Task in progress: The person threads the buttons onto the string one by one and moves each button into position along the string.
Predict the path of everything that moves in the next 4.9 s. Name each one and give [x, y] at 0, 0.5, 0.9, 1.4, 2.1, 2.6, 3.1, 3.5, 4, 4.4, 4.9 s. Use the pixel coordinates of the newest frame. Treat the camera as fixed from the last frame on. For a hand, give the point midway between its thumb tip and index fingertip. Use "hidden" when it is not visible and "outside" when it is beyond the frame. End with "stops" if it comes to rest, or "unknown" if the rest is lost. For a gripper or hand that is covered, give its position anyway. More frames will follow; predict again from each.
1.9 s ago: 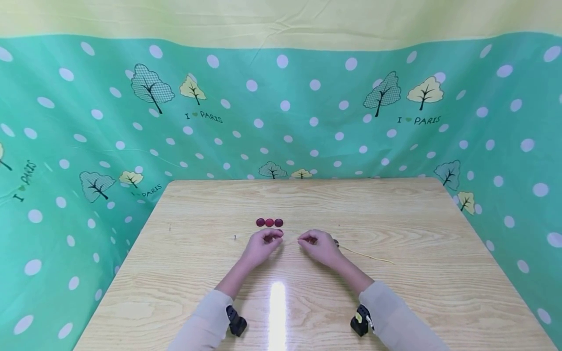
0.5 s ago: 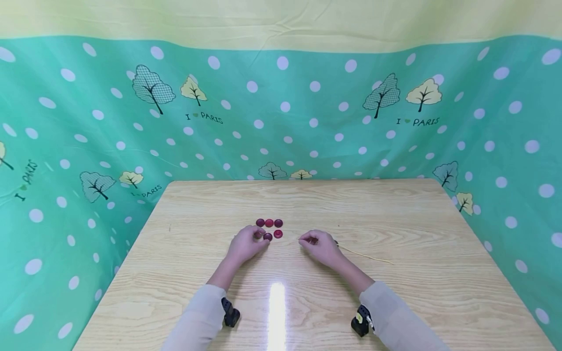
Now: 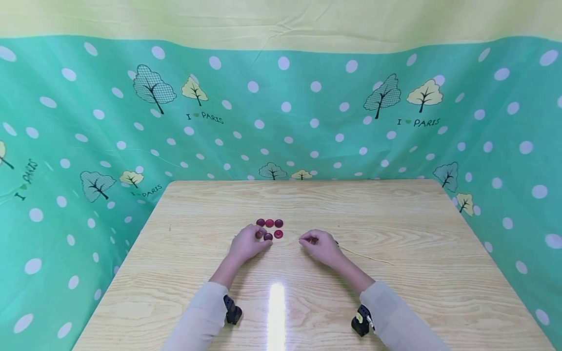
dark purple button: [268, 237] [268, 237] [268, 237] [267, 237] [270, 235] [272, 235] [278, 235] [284, 236] [289, 235] [292, 238] [294, 238]
left hand: [265, 240] [265, 240] [265, 240] [263, 240] [267, 238] [270, 238] [275, 239] [282, 239] [288, 239] stops

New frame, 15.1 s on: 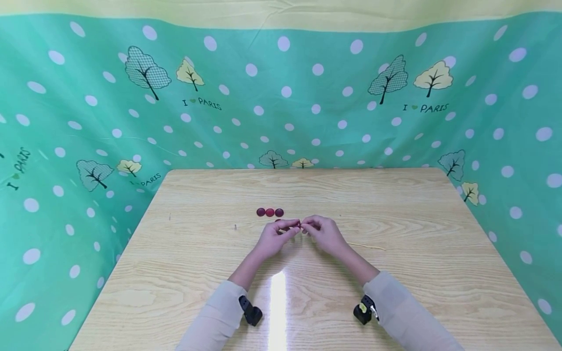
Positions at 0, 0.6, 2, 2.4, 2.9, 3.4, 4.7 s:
thin yellow string: [350, 244] [350, 244] [349, 244] [349, 244] [349, 245] [350, 245] [297, 233]
left hand: [295, 227] [296, 227] [293, 227] [291, 228] [291, 230] [290, 230] [282, 234]

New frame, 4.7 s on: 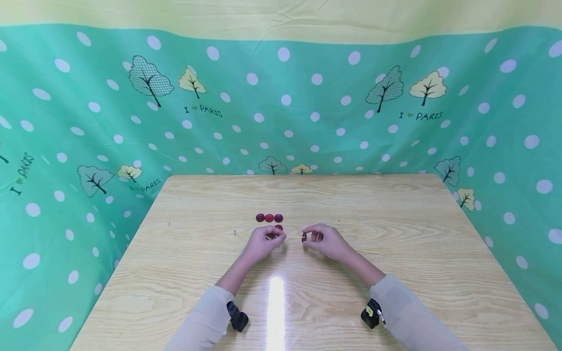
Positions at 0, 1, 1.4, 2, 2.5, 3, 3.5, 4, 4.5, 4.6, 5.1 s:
dark purple button: [304, 238] [312, 238] [314, 239] [316, 239] [316, 241] [317, 242] [320, 243] stops
thin yellow string: [297, 238] [303, 238] [304, 239] [306, 239] [307, 241] stops
right hand: [300, 239] [308, 241] [309, 242] [312, 243] [313, 244] [313, 245] [316, 246] stops

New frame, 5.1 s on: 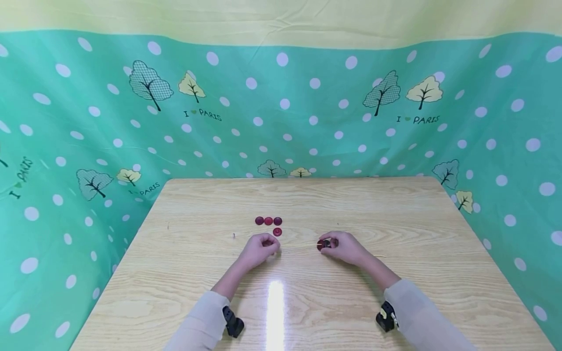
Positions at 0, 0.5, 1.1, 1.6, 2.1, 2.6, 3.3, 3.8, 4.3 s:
thin yellow string: [309, 245] [309, 245] [310, 246] [307, 244] [303, 245] [346, 252] stops
left hand: [275, 248] [276, 247] [277, 247] [279, 244] [282, 242] [285, 241] [286, 240] [284, 241] [274, 238]
right hand: [318, 247] [318, 247] [319, 243] [312, 237] [299, 239] [291, 241] stops

